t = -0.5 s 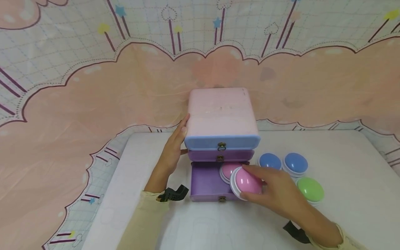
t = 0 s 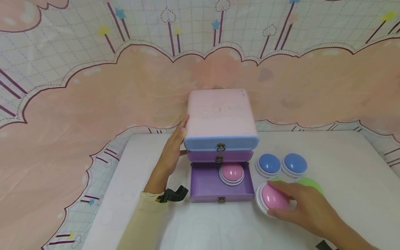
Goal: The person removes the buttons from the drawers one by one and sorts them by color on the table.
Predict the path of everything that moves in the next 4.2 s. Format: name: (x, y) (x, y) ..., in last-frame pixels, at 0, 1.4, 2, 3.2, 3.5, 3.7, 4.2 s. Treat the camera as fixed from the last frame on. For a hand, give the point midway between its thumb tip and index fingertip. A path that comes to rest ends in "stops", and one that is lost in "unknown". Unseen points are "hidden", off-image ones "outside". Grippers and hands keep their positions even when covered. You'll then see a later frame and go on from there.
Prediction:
pink round button with white base: (273, 199) (290, 221) stops
right hand: (261, 197) (277, 221) (277, 221) (238, 178) (230, 177) (226, 176) (221, 177)

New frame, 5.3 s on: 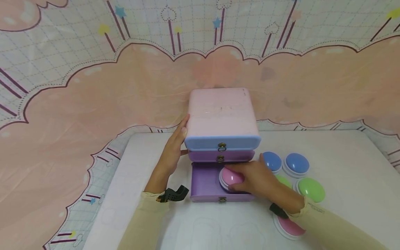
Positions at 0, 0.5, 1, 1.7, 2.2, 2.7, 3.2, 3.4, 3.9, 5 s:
pink round button with white base: (232, 178) (240, 177) (256, 178) (298, 191) (320, 210) (329, 223) (327, 222) stops
right hand: (223, 176) (230, 177) (248, 178) (288, 193) (308, 208) (317, 220) (315, 221) (314, 221) (312, 222) (309, 208)

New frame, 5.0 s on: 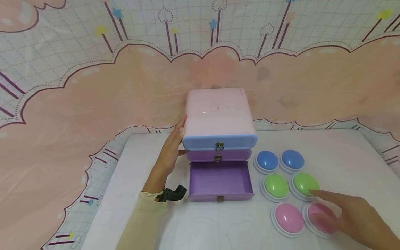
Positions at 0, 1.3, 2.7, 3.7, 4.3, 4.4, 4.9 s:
purple drawer with metal ring pull: (221, 182) (220, 181) (218, 172) stops
right hand: (305, 206) (239, 195) (235, 177) (215, 188) (214, 185) (215, 185) (215, 179)

